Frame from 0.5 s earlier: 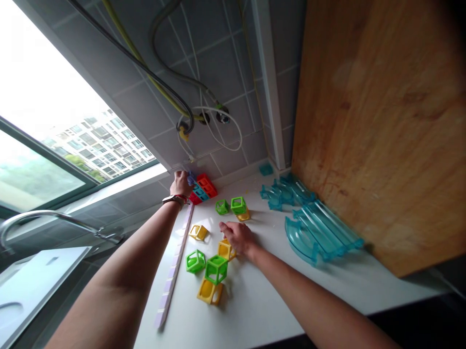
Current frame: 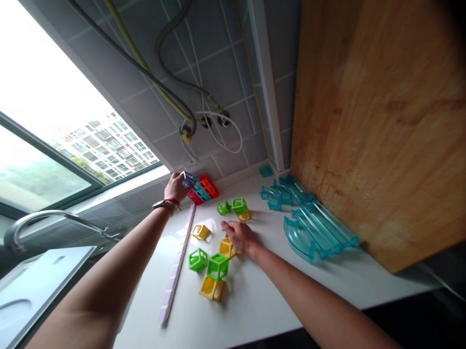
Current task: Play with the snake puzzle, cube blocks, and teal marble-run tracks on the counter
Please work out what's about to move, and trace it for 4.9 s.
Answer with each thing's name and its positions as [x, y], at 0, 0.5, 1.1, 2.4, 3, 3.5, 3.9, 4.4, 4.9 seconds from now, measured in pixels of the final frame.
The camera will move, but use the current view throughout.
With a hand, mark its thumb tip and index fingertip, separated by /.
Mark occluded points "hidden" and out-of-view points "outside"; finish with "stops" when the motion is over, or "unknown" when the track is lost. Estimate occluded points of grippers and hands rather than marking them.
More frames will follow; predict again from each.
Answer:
purple-blue cube block: [188, 180] [206, 207] [203, 213] stops
orange cube block: [213, 193] [213, 193] [213, 193] [188, 252] [269, 252] [240, 217] [210, 264] hidden hidden
orange cube block: [209, 187] [209, 187] [209, 186] [158, 267] [248, 247] [175, 245] [192, 255] [202, 258] [200, 264]
orange cube block: [204, 180] [204, 180] [204, 180] [116, 289] [222, 252] [160, 258] [171, 262] [185, 267] [187, 271]
teal cube block: [205, 197] [205, 197] [205, 197] [199, 282] [281, 293] [250, 238] [229, 271] [232, 247] [223, 263]
teal cube block: [201, 192] [201, 192] [201, 191] [170, 298] [249, 288] [183, 273] [188, 293] [200, 297] [196, 305]
teal cube block: [197, 186] [197, 186] [196, 186] [124, 323] [220, 288] [164, 286] [171, 292] [181, 301] [181, 311]
red cube block: [197, 201] [197, 201] [198, 200] [204, 308] [289, 343] [257, 262] [235, 288] [240, 272] [233, 288]
red cube block: [192, 195] [192, 195] hidden [174, 324] [246, 336] [184, 310] [181, 344] [194, 346] outside
red cube block: [187, 189] [187, 189] hidden [142, 346] [216, 337] [161, 317] [164, 328] [169, 344] outside
left hand: [196, 187]/[190, 182] [211, 207]/[209, 204] [201, 194]/[196, 177] [155, 300]/[150, 284] [220, 270]/[231, 250] [155, 266]/[182, 253] [175, 275]/[194, 284] [176, 275]/[196, 274] [176, 288]/[202, 283]
right hand: [221, 223]/[223, 235] [220, 225]/[224, 237] [220, 225]/[226, 238] [223, 246]/[212, 231] [276, 262]/[259, 244] [243, 220]/[246, 226] [216, 280]/[219, 248] [224, 245]/[235, 232] [226, 291]/[222, 242]

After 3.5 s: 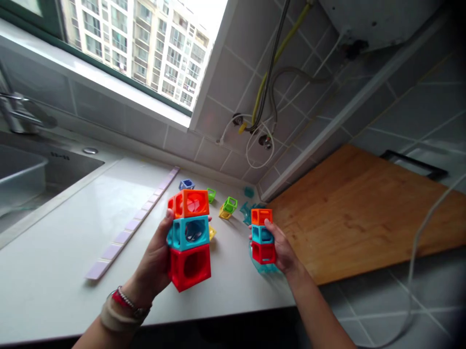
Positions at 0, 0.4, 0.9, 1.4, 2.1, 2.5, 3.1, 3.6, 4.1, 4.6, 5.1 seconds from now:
orange cube block: [261, 217] [227, 238] hidden hidden [225, 250] stops
orange cube block: [194, 203] [205, 222] [216, 229] [209, 233] [221, 258] [227, 257] [206, 240] [215, 237] [224, 235] [223, 222] [225, 210]
orange cube block: [177, 206] [187, 216] [199, 228] [202, 233] [207, 240] [213, 239] [196, 224] [201, 225] [206, 226] [200, 224] [210, 225]
teal cube block: [262, 235] [240, 250] [252, 234] [236, 242] [241, 248] [241, 247] [230, 231] [228, 180] [211, 185] stops
teal cube block: [194, 233] [200, 253] [211, 261] [203, 266] [210, 300] [216, 291] [202, 277] [210, 268] [217, 259] stops
teal cube block: [174, 235] [182, 245] [192, 258] [192, 267] [193, 280] [198, 273] hidden hidden [195, 252] [192, 248] [191, 246]
red cube block: [264, 253] [246, 264] [254, 255] [243, 264] [254, 213] [236, 193] [229, 195] stops
red cube block: [193, 266] [196, 292] [208, 296] [196, 305] [200, 336] [200, 326] [200, 310] [205, 302] [211, 294] [216, 287] [215, 284]
red cube block: [175, 263] [180, 274] [188, 289] [186, 299] [182, 317] [187, 299] hidden hidden hidden [189, 275] [182, 274]
left hand: [179, 211]/[201, 214] [197, 231]/[215, 247] [197, 231]/[216, 239] [195, 243]/[217, 249] [200, 249]/[224, 254] [204, 248]/[224, 259] [185, 240]/[219, 248] unknown
right hand: [266, 220]/[255, 225] [227, 253]/[228, 229] [249, 229]/[247, 225] [233, 264]/[233, 226] [250, 217]/[251, 203] [233, 191]/[235, 188] [240, 230]/[224, 207] [229, 183]/[227, 174] [210, 178]/[213, 171] [221, 225]/[213, 213] [224, 206]/[218, 204]

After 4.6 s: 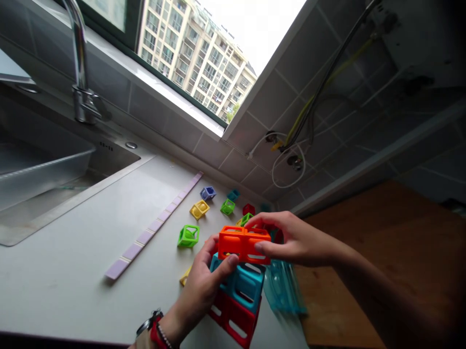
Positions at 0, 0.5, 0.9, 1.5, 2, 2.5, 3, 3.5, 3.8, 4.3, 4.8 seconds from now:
orange cube block: [256, 246] [261, 233] [255, 237] [260, 195] [248, 201] stops
orange cube block: [231, 243] [240, 245] [235, 245] [252, 273] [265, 299] [282, 334] [260, 283] [252, 268] [228, 219] [220, 222] [220, 222]
teal cube block: [248, 287] [244, 285] [244, 289] [254, 312] [257, 322] [261, 333] [265, 344] [256, 324] [253, 304] [241, 272] [270, 244]
teal cube block: [222, 271] [221, 268] [223, 272] [228, 290] [238, 311] [250, 336] [241, 309] [235, 297] [230, 286] [218, 265] [222, 269]
red cube block: [239, 323] [235, 317] [234, 323] hidden hidden hidden outside outside [245, 347] [240, 307] [236, 318]
red cube block: [218, 305] [211, 302] [215, 311] hidden hidden hidden outside [222, 340] [220, 326] [216, 302] [213, 311]
left hand: [238, 254]/[231, 233] [232, 248]/[237, 238] [239, 255]/[233, 239] [249, 290]/[251, 261] unknown
right hand: [257, 251]/[246, 234] [259, 229]/[249, 223] [256, 241]/[246, 229] [258, 193]/[260, 190] [251, 191]/[253, 190] [288, 316]/[261, 277] [265, 267]/[264, 265] [257, 275]/[246, 250] [222, 221]/[226, 215] [240, 226]/[234, 230] [269, 242]/[263, 236]

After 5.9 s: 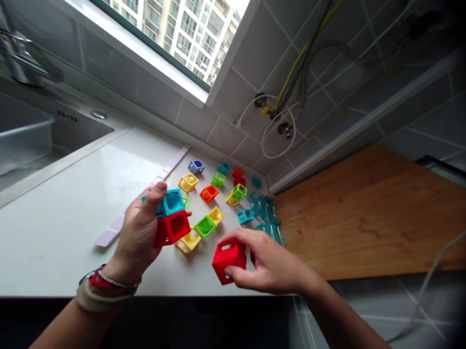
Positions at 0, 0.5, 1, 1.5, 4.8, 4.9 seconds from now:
teal cube block: [170, 203] [184, 215] [152, 194] hidden [151, 222] [151, 222]
red cube block: [173, 228] [187, 240] [198, 288] [206, 273] stops
left hand: [170, 186]/[171, 194] [178, 198]/[186, 206] [170, 194]/[162, 186] [155, 228]/[169, 211] unknown
right hand: [226, 274]/[218, 250] [221, 267]/[222, 235] [206, 301]/[200, 268] [217, 301]/[215, 257] [264, 287]/[258, 293] [262, 286]/[257, 293]

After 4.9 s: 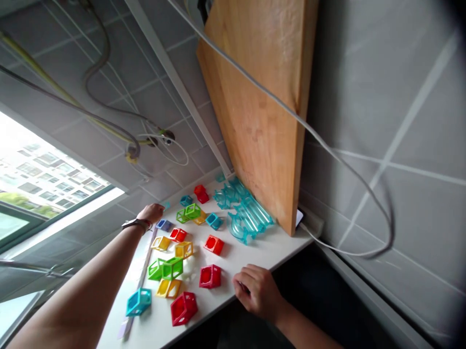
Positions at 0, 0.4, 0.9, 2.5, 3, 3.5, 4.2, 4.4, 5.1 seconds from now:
small clear teal connector: [167, 206] [173, 208] hidden [177, 217] stops
curved clear teal track: [238, 230] [238, 230] [238, 230] [239, 225] [241, 225] [210, 212] [198, 237] [200, 239] [185, 234]
curved clear teal track: [240, 228] [240, 228] [240, 228] [239, 222] [242, 223] [211, 211] [201, 232] [202, 234] [207, 231]
left hand: [174, 210]/[173, 202] [178, 208]/[176, 204] [181, 218]/[175, 222] unknown
right hand: [237, 281]/[238, 290] [237, 282]/[238, 291] [238, 283]/[237, 290] [237, 242]/[241, 234] [239, 239]/[242, 232] [200, 219]/[210, 219] [187, 248]/[194, 251] [188, 248]/[195, 253] [199, 242]/[203, 240]

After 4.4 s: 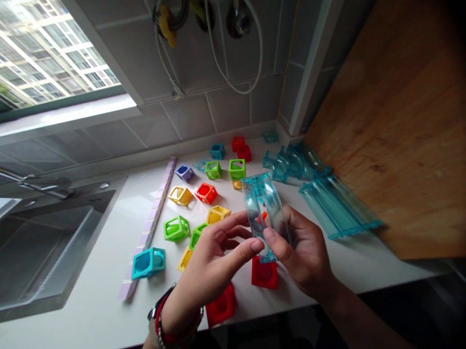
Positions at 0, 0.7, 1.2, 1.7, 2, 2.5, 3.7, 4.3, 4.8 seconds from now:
curved clear teal track: [258, 213] [231, 197] [201, 196] [196, 203] stops
curved clear teal track: [272, 209] [265, 204] [252, 205] [251, 206] stops
straight clear teal track: [328, 209] [328, 209] [328, 209] [328, 209] [328, 209] [322, 209] [263, 235] [204, 210] [185, 228]
straight clear teal track: [332, 207] [332, 207] [332, 207] [332, 207] [332, 207] [325, 206] [260, 242] [244, 222] [234, 223]
left hand: [263, 244]/[263, 215] [234, 229]/[224, 199] [192, 215]/[190, 193] [196, 212]/[190, 196] [200, 231]/[212, 219] [268, 302]/[270, 295] [255, 265]/[248, 259] [202, 225]/[200, 216] [184, 222]/[188, 213]
right hand: [265, 231]/[274, 242] [266, 219]/[274, 219] [259, 222]/[255, 213] [252, 223]/[254, 203] [268, 208]/[266, 212] [314, 199]/[323, 196] [275, 248]/[283, 248] [258, 227]/[261, 220] [247, 238]/[245, 225]

